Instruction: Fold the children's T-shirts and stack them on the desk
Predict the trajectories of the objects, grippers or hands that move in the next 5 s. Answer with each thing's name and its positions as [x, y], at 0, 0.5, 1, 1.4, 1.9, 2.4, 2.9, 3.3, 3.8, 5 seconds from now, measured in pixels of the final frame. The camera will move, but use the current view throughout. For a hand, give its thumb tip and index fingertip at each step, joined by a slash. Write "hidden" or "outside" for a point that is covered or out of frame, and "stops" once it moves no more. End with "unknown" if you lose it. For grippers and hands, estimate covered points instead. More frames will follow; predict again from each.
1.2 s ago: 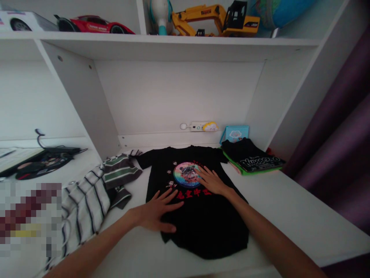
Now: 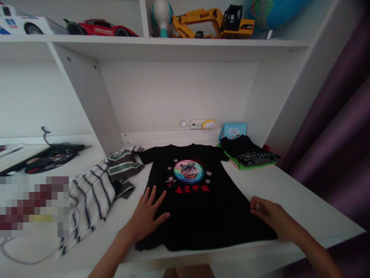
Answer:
black T-shirt with colorful round print: [194, 197] [193, 203] [192, 195] [192, 190] [194, 192] [196, 203] [239, 171] [228, 113] [224, 144] [193, 189]
left hand: [167, 217]/[165, 194] [171, 166]/[166, 158] [167, 160]/[163, 155] [161, 157]/[159, 153] [168, 163]/[167, 162] [187, 166]/[195, 150] [189, 167]/[190, 166] [144, 87]/[145, 92] [106, 51]/[111, 62] [177, 161]/[173, 154]
right hand: [255, 212]/[256, 214] [203, 170]/[205, 161] [204, 162]/[205, 160] [197, 157]/[199, 152] [198, 158]/[199, 157] [190, 168]/[195, 175] [259, 85]/[255, 91] [369, 27]/[356, 80] unknown

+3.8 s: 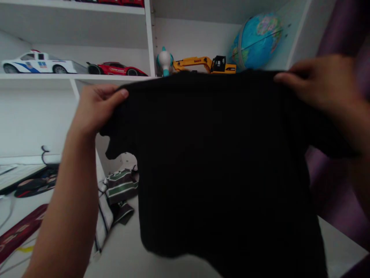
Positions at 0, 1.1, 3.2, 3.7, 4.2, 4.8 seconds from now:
black T-shirt with colorful round print: [223, 166] [195, 210] [215, 215] [214, 213] [194, 212] [193, 212]
left hand: [129, 97]/[130, 101] [178, 180]/[174, 172] [185, 160]/[183, 159] [185, 171]/[183, 165] [175, 179]/[177, 175] [186, 178]/[185, 172]

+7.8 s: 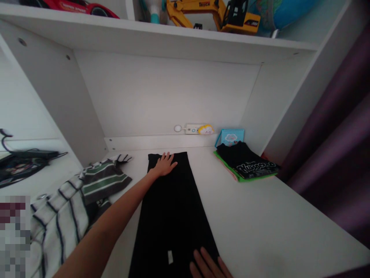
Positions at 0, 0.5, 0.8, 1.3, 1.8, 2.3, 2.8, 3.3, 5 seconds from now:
black T-shirt with colorful round print: [172, 212] [174, 225] [176, 241] [181, 210] [180, 203] [181, 202] [179, 203] [179, 207] [192, 198]
left hand: [178, 163]/[175, 155] outside/[177, 247] unknown

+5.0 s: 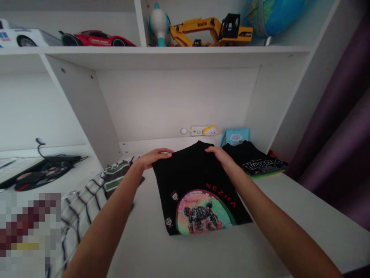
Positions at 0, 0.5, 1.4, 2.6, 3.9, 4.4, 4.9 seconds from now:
black T-shirt with colorful round print: [199, 192] [195, 200] [197, 199] [196, 190] [212, 189] [256, 149] [249, 154]
left hand: [171, 157]/[173, 155] [166, 173]/[167, 170] [170, 174]/[167, 171] [190, 192]/[188, 178] [193, 188]/[194, 184] [241, 148]/[238, 138] [242, 165]/[233, 161]
right hand: [205, 153]/[201, 155] [202, 169]/[204, 166] [206, 173]/[208, 164] [218, 222]/[209, 201] unknown

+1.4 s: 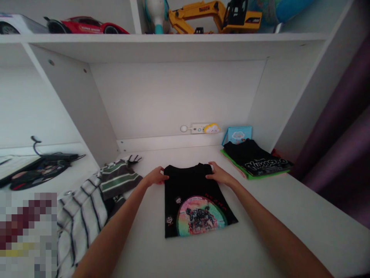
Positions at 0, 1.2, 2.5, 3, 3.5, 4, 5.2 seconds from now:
black T-shirt with colorful round print: [197, 201] [195, 193] [214, 193] [260, 148] [252, 154] [253, 155] [261, 158]
white T-shirt with black stripes: [80, 215] [80, 215] [80, 215] [80, 215] [80, 215] [80, 215] [167, 211]
gray and green striped shirt: [119, 180] [119, 180] [119, 180] [119, 180] [119, 180] [115, 180] [86, 213]
left hand: [169, 174]/[166, 170] [189, 194]/[187, 179] [193, 190]/[194, 185] [244, 148]/[241, 136] [244, 165]/[235, 160] [143, 172]/[143, 167] [159, 192]/[160, 185]
right hand: [206, 173]/[208, 164] [219, 228]/[210, 204] unknown

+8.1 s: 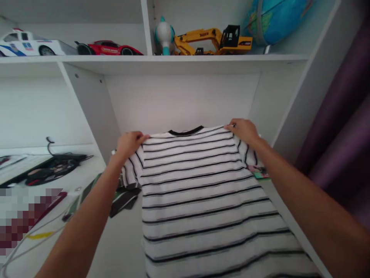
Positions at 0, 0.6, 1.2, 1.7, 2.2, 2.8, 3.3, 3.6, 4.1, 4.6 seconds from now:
white T-shirt with black stripes: [199, 197] [190, 201] [198, 208] [199, 209] [197, 207] [195, 202] [195, 200] [198, 199] [206, 200] [205, 201]
left hand: [148, 135]/[142, 139] [174, 186]/[173, 174] [180, 190]/[179, 178] unknown
right hand: [225, 125]/[229, 126] [204, 194]/[202, 180] [222, 163]/[219, 162] [217, 159]/[217, 160] [201, 169]/[203, 162] [183, 192]/[185, 179] [144, 248]/[140, 243] [178, 233]/[166, 223] [198, 239]/[195, 237] [174, 256]/[170, 232]

